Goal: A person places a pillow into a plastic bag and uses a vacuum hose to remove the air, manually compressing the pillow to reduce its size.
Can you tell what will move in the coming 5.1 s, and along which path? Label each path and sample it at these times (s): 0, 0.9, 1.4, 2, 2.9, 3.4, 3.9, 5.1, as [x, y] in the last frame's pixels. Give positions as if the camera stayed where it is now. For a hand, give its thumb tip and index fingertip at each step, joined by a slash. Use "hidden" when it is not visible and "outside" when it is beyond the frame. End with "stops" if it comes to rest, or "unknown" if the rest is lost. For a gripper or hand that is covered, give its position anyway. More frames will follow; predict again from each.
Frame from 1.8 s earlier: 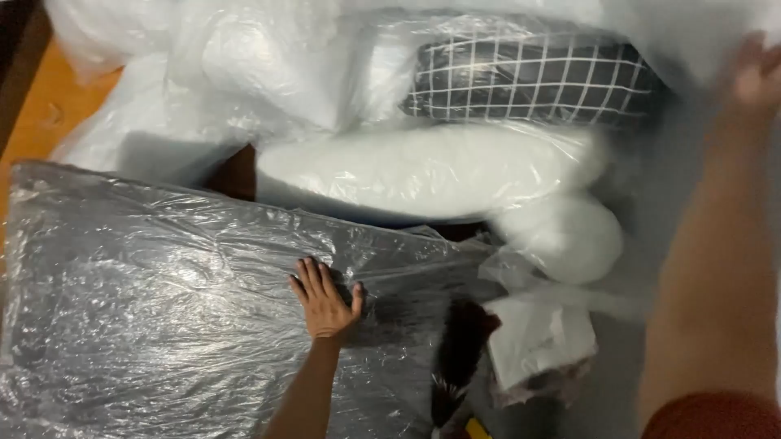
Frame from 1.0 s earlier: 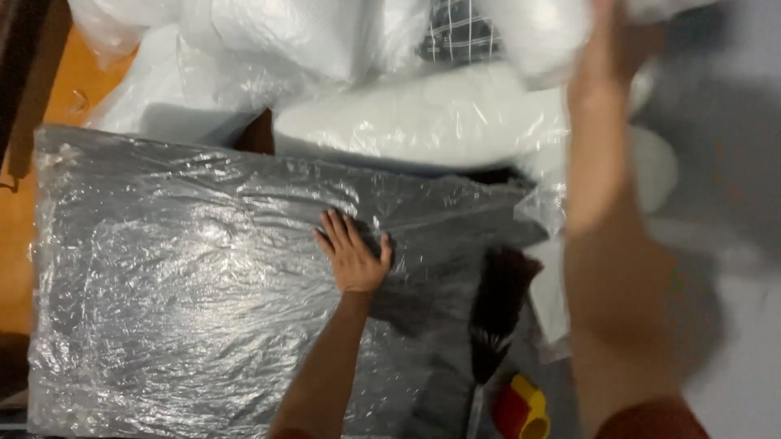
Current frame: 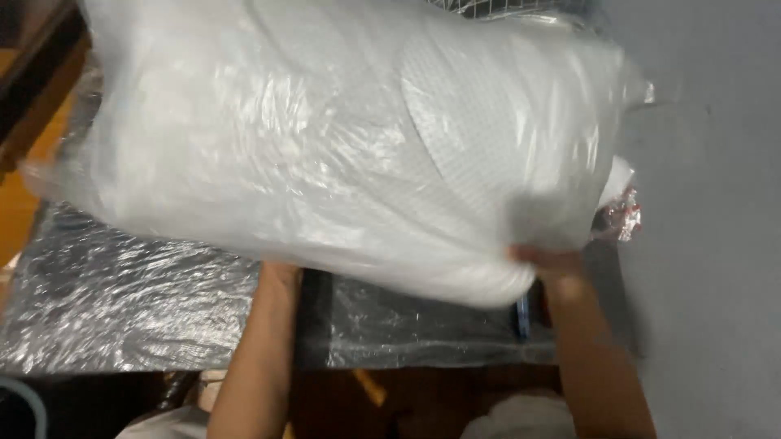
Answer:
white pillow in clear plastic bag: [354, 140] [358, 274] [372, 297] [358, 283] [359, 276] [371, 296] [367, 301] [350, 261]
left hand: [293, 186]/[325, 186] [236, 360]/[186, 343] outside [264, 372]/[212, 348] outside outside/[233, 390] outside/[262, 421] [275, 388]/[259, 361]
right hand: [510, 247]/[517, 206] [442, 347]/[461, 322] [411, 376]/[446, 343] [388, 399]/[393, 377] [427, 373]/[433, 355] [458, 374]/[498, 341] [425, 433]/[447, 386] [415, 362]/[429, 348]

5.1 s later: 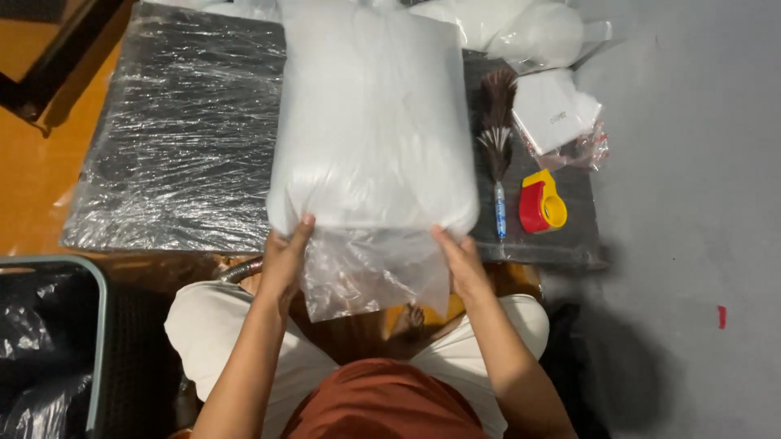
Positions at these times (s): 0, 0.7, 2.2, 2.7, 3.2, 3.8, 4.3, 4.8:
white pillow in clear plastic bag: [372, 128] [368, 149] [363, 141] [354, 135] stops
brown feather duster with blue handle: [495, 140] [495, 140] [495, 140] [495, 140] [498, 126] [473, 104] [542, 118] [525, 108]
left hand: [316, 214]/[301, 216] [340, 278]/[301, 239] [412, 197]/[380, 148] [396, 286]/[332, 232] [372, 276]/[324, 229] stops
right hand: [431, 224]/[444, 230] [407, 275]/[439, 262] [377, 294]/[406, 279] [365, 316]/[372, 291] [483, 203]/[506, 192] [483, 214]/[492, 200] [549, 169]/[549, 168] [535, 165]/[541, 162]

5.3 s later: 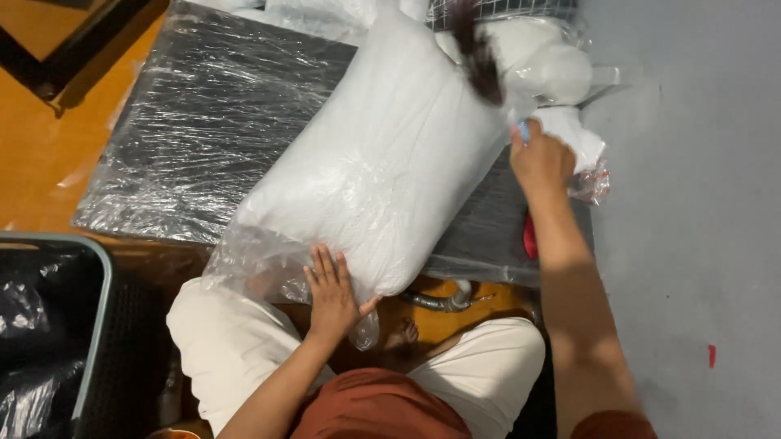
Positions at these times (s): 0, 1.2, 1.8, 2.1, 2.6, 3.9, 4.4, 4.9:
white pillow in clear plastic bag: [372, 161] [388, 158] [367, 151] [365, 152] [356, 136] [353, 153] [365, 143] [376, 145]
brown feather duster with blue handle: [482, 67] [313, 224] [428, 171] [380, 218] [444, 138] [432, 140] [475, 142] [397, 155]
left hand: [381, 298]/[339, 251] [386, 299]/[345, 253] [380, 294]/[340, 251] [371, 294]/[343, 250] [291, 248]/[291, 218] [332, 285]/[329, 241] [351, 290]/[323, 232] [256, 200]/[203, 188]
right hand: [514, 134]/[528, 124] [418, 234]/[418, 216] [464, 271]/[459, 264] [429, 297]/[436, 287] [479, 226]/[483, 227] [451, 239]/[440, 250] [398, 254]/[421, 255] [355, 273]/[401, 253]

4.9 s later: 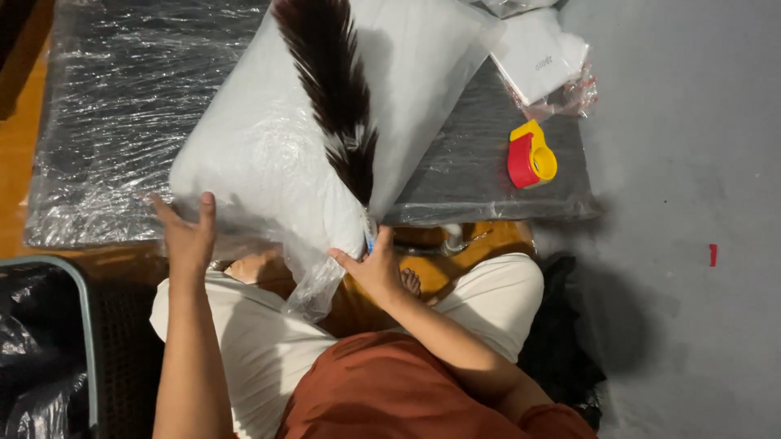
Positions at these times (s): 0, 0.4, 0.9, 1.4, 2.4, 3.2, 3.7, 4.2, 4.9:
white pillow in clear plastic bag: [330, 116] [335, 109] [341, 90] [323, 90] [367, 116] [347, 147] [369, 142] [364, 147] [366, 158]
brown feather duster with blue handle: [342, 122] [378, 127] [440, 101] [360, 134] [344, 177] [446, 104] [282, 235] [341, 154] [506, 81]
left hand: [213, 198]/[153, 194] [261, 202]/[222, 200] [307, 151]/[271, 141] [291, 202]/[270, 183] [288, 226]/[295, 217] [309, 219]/[256, 183] [339, 264]/[314, 271] [336, 259]/[283, 227] [340, 268]/[287, 242]
right hand: [332, 255]/[378, 226] [339, 255]/[379, 237] [337, 222]/[369, 203] [417, 248]/[419, 235] [451, 232]/[452, 205] [458, 195]/[467, 187] [378, 298]/[366, 257] [443, 231]/[435, 200] [480, 173]/[507, 173]

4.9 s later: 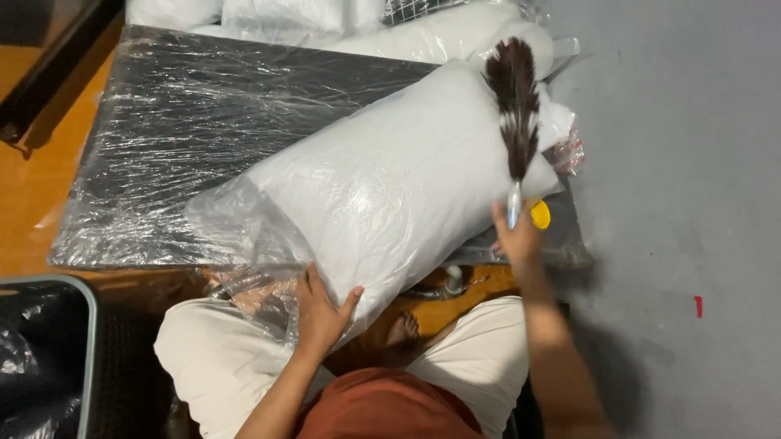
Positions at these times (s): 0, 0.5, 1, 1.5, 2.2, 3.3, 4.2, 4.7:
white pillow in clear plastic bag: [390, 189] [373, 169] [365, 177] [366, 181] [359, 121] [368, 138] [368, 136] [378, 128]
brown feather duster with blue handle: [517, 124] [463, 118] [510, 130] [433, 96] [382, 113] [345, 252] [337, 243] [347, 202]
left hand: [364, 292]/[311, 266] [348, 274]/[333, 276] [304, 265]/[293, 270] [347, 267]/[333, 270] [373, 194]/[348, 198] [271, 226]/[275, 230] [318, 239]/[314, 245] [325, 264]/[327, 275]
right hand: [495, 205]/[518, 206] [407, 220]/[422, 225] [540, 188]/[560, 187] [477, 169]/[478, 155] [453, 191]/[456, 176] [432, 288]/[424, 266] [416, 287]/[411, 267] [424, 269]/[423, 249]

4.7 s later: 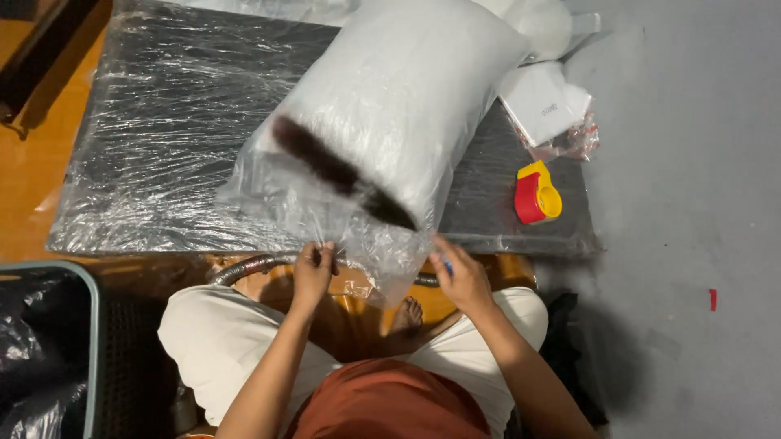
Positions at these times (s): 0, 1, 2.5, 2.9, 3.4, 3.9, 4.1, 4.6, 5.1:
white pillow in clear plastic bag: [393, 110] [405, 109] [405, 112] [396, 106] [396, 104] [410, 104] [412, 112] stops
brown feather duster with blue handle: [356, 185] [492, 148] [509, 146] [468, 134] [427, 142] [378, 159] [383, 182] [439, 200] [544, 156]
left hand: [330, 247]/[332, 258] [345, 183]/[318, 172] [361, 247]/[356, 230] [376, 240]/[368, 234] [384, 225]/[374, 219] [389, 228]/[383, 228] [394, 229]/[385, 227] [385, 235]/[382, 242] [378, 229]/[322, 209]
right hand: [431, 259]/[431, 239] [445, 239]/[442, 243] [436, 232]/[448, 232] [414, 238]/[436, 228] [435, 241]/[441, 234] [458, 234]/[459, 214] [448, 241]/[451, 226] [504, 254]/[506, 244] [475, 240]/[482, 247]

